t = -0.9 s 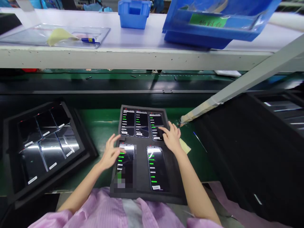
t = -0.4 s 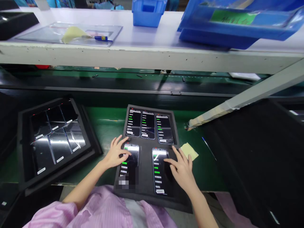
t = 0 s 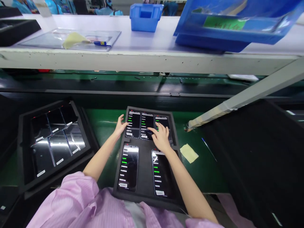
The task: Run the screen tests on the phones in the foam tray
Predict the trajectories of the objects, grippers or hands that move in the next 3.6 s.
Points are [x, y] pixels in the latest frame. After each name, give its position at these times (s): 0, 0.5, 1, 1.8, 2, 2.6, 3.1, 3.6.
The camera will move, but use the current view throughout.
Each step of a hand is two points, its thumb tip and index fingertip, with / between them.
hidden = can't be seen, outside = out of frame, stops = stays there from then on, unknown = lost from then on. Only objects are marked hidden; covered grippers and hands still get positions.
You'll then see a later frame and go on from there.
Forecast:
left hand: [128, 124]/[125, 114] [130, 125]/[124, 113] [127, 126]/[123, 118] [125, 146]/[121, 134] [125, 160]/[120, 143] [121, 170]/[120, 152] [122, 168]/[119, 152] [121, 171]/[127, 163]
right hand: [155, 135]/[148, 130] [153, 134]/[146, 129] [163, 135]/[156, 131] [174, 153]/[165, 145] [182, 181]/[168, 172] [173, 193]/[161, 182] [169, 190]/[158, 180] [173, 187]/[162, 174]

